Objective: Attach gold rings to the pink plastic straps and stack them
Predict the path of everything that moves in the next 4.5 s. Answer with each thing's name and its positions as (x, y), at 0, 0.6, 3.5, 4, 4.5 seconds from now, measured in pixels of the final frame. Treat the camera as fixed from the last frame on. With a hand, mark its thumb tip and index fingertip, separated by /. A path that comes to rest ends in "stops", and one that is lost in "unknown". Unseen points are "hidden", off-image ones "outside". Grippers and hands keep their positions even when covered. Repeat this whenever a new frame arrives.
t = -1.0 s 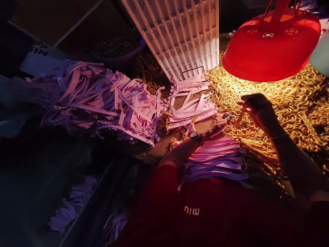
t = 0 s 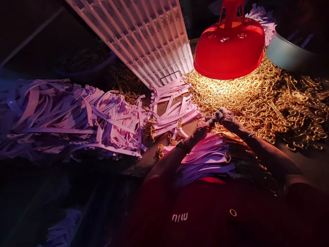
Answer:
pink plastic strap: (199, 128) (201, 142) hidden hidden hidden
gold ring with chain: (217, 122) (222, 136) hidden hidden hidden
left hand: (219, 117)/(215, 121) (221, 127)/(212, 132) (212, 128)/(207, 130) (211, 123)/(206, 129) (211, 120)/(209, 123)
right hand: (213, 111)/(219, 117) (216, 142)/(218, 134) (211, 119)/(214, 121) (217, 90)/(218, 92) (220, 96)/(221, 98)

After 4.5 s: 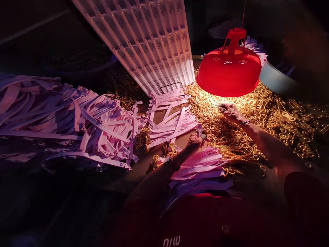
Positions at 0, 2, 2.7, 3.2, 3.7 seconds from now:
pink plastic strap: (195, 137) hidden (201, 136) (204, 158) (203, 164)
gold ring with chain: (222, 110) (217, 128) (214, 132) (222, 154) (220, 157)
right hand: (219, 110)/(219, 113) (213, 122)/(215, 123) (214, 122)/(216, 127) (218, 163)/(219, 152) (217, 163)/(224, 162)

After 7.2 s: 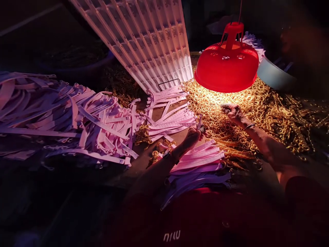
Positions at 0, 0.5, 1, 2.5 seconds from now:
gold ring with chain: (225, 111) (218, 125) (213, 130) (218, 121)
left hand: (204, 130)/(208, 129) (213, 127)/(212, 133) (207, 131)/(206, 132) unknown
right hand: (221, 109)/(221, 109) (214, 120)/(219, 124) (210, 124)/(213, 129) (214, 113)/(218, 116)

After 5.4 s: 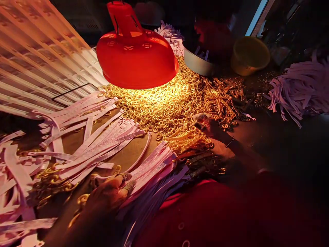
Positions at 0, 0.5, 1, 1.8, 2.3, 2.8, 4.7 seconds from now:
pink plastic strap: hidden (139, 150) (132, 152) (135, 147) (135, 146) (142, 140) (137, 143)
gold ring with chain: hidden hidden hidden hidden (154, 101) (155, 130) (161, 124)
right hand: (197, 126)/(197, 123) (232, 117)/(231, 113) (201, 117)/(199, 109) (154, 102)/(151, 99) (152, 103)/(154, 105) (145, 126)/(158, 128) (151, 120)/(159, 120)

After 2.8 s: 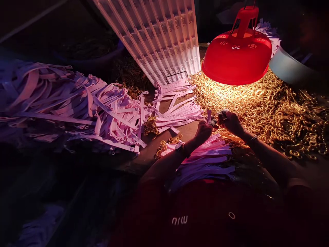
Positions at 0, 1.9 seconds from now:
gold ring with chain: (220, 121) (225, 117)
left hand: (214, 125)/(211, 128) (216, 115)/(212, 120)
right hand: (215, 114)/(220, 120) (221, 111)/(225, 114)

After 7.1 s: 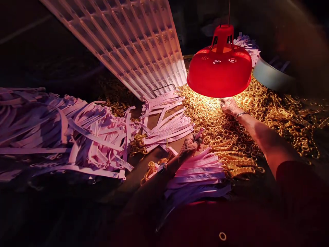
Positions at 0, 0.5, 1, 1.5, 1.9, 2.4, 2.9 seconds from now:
pink plastic strap: (192, 141) (190, 141) (194, 136) (198, 139) (198, 138) (192, 138) hidden
gold ring with chain: hidden (217, 107) (220, 127) (209, 136) (211, 139) (209, 137) (220, 127)
left hand: (204, 139)/(202, 139) (202, 136)/(199, 135) (206, 132)/(207, 134) (213, 134)/(210, 135) (208, 136)/(206, 140) (208, 133)/(208, 135) unknown
right hand: (220, 104)/(217, 103) (217, 108)/(216, 109) (214, 126)/(216, 127) (209, 135)/(207, 135) (208, 132)/(211, 135) (208, 133)/(211, 132) (217, 120)/(219, 119)

